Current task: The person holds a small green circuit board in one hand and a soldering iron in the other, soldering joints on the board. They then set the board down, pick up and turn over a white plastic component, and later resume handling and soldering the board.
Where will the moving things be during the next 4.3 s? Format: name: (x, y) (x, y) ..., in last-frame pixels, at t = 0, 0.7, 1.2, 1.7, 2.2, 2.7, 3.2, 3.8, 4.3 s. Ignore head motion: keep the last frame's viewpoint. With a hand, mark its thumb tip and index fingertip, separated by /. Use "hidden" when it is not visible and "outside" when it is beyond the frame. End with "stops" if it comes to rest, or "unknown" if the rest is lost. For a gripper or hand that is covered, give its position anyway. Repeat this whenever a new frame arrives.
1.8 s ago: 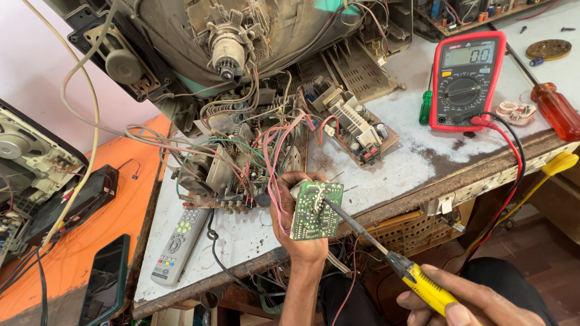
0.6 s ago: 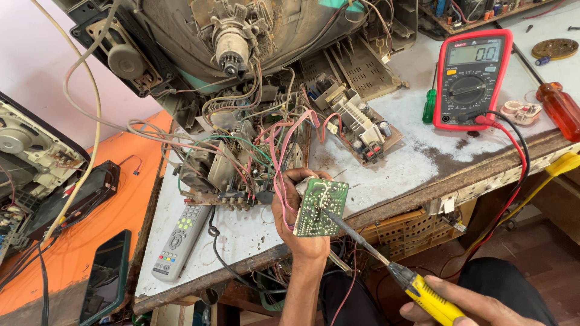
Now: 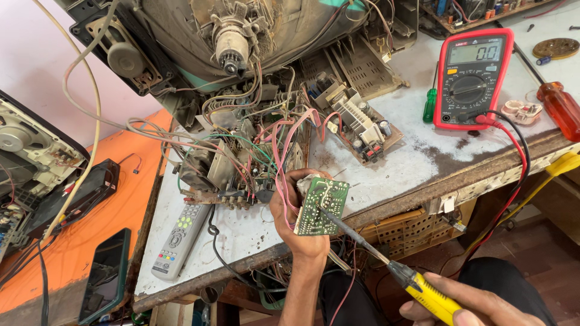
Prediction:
left hand: (279, 187)/(310, 175) (287, 187)/(310, 171) (287, 187)/(308, 172) (295, 182)/(317, 170) stops
right hand: (457, 308)/(440, 282) (446, 298)/(431, 277) (456, 302)/(440, 273) (459, 296)/(444, 270) (462, 297)/(448, 273) (465, 299)/(448, 273) (456, 308)/(442, 277) (467, 305)/(450, 276) (469, 303)/(451, 275)

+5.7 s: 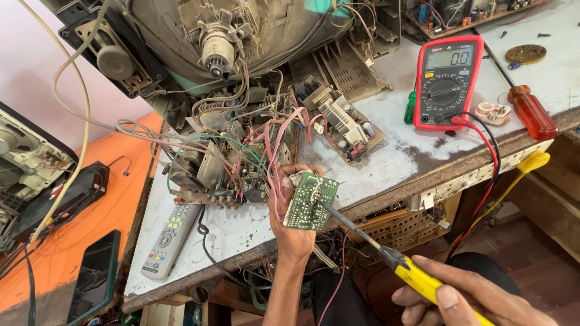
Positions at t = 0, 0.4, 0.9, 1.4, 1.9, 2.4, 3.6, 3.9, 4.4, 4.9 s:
left hand: (283, 183)/(304, 172) (276, 195)/(303, 172) (279, 191)/(304, 171) (281, 185)/(304, 174) (285, 182)/(307, 171) (281, 185)/(306, 173) (287, 178)/(315, 173) (286, 180)/(313, 172) (290, 179)/(312, 169) (292, 179)/(312, 168)
right hand: (443, 285)/(429, 264) (446, 290)/(432, 267) (446, 287)/(430, 264) (437, 293)/(416, 261) (440, 291)/(418, 261) (445, 285)/(430, 261) (445, 296)/(426, 271) (441, 293)/(424, 269) stops

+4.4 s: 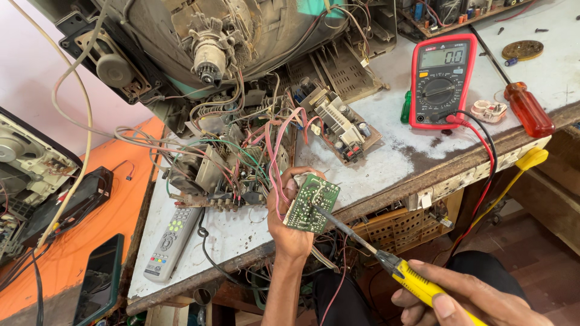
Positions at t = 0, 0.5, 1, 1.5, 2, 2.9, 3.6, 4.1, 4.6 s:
small green circuit board: (312, 204) (312, 203) (311, 203) (309, 203) (311, 203) (326, 180) (321, 183) (311, 197) (311, 200)
yellow-handled soldering iron: (391, 263) (389, 263) (404, 260) (421, 245) (505, 230) (448, 249) (460, 250) (401, 246) (394, 252)
left hand: (286, 181)/(309, 170) (288, 181)/(309, 169) (287, 180)/(312, 170) (287, 181)/(309, 171) (289, 181)/(311, 173) (313, 168)/(312, 161) (304, 167)/(315, 159) (284, 171)/(310, 171) (282, 174)/(311, 170)
right hand: (440, 294)/(422, 269) (437, 293)/(421, 268) (455, 296)/(435, 266) (435, 273)/(436, 247) (549, 242)/(526, 271) (477, 278)/(467, 255) (505, 282)/(486, 256) (439, 289)/(421, 252) (433, 287)/(420, 260)

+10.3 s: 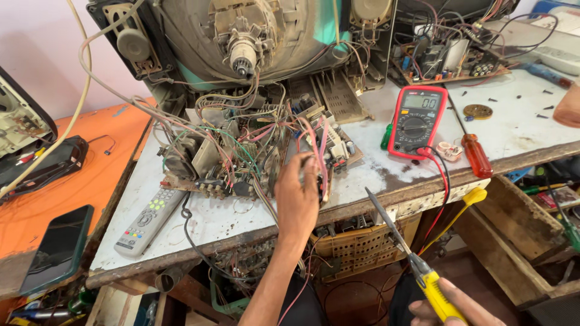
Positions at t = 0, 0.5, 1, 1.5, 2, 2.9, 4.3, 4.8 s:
small green circuit board: (323, 184) (327, 199) stops
yellow-handled soldering iron: (421, 268) (387, 289) (348, 312) (219, 313) outside (155, 311) (176, 287) (176, 287)
white plastic socket: hidden (279, 188) (260, 197) (104, 268) outside (168, 309) (361, 260) (362, 263)
white plastic socket with round face: hidden hidden hidden hidden hidden hidden (393, 250) (396, 267)
left hand: (312, 165)/(316, 162) (258, 187)/(279, 183) (243, 196)/(265, 186) (73, 288)/(97, 250) outside (136, 320)/(164, 285) (357, 273)/(359, 234) (358, 273)/(359, 238)

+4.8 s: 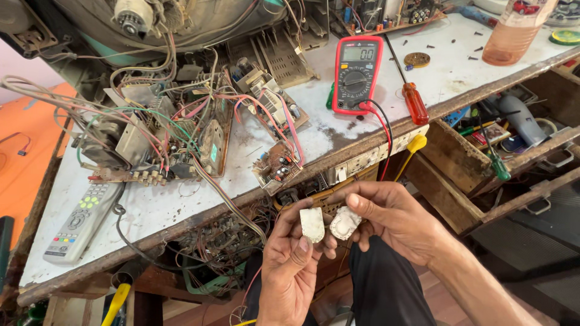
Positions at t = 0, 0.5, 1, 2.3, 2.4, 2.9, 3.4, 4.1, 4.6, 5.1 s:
white plastic socket with round face: (345, 223) (335, 217) (341, 215) (337, 221) (336, 221) (335, 221) (337, 220) (334, 222) (332, 223) (329, 224)
left hand: (307, 236)/(308, 202) (307, 237)/(304, 202) (316, 239)/(308, 205) (317, 244)/(306, 206) (317, 243)/(306, 207) (314, 245)/(304, 208) (316, 244)/(305, 206) (318, 249)/(304, 208) stops
right hand: (354, 197)/(336, 205) (349, 205)/(332, 199) (353, 201)/(334, 197) (348, 206)/(324, 202) (348, 204)/(323, 202) (349, 203)/(321, 202) (349, 201)/(323, 201) (348, 204)/(322, 203) (344, 209)/(318, 203) (344, 208)/(316, 204)

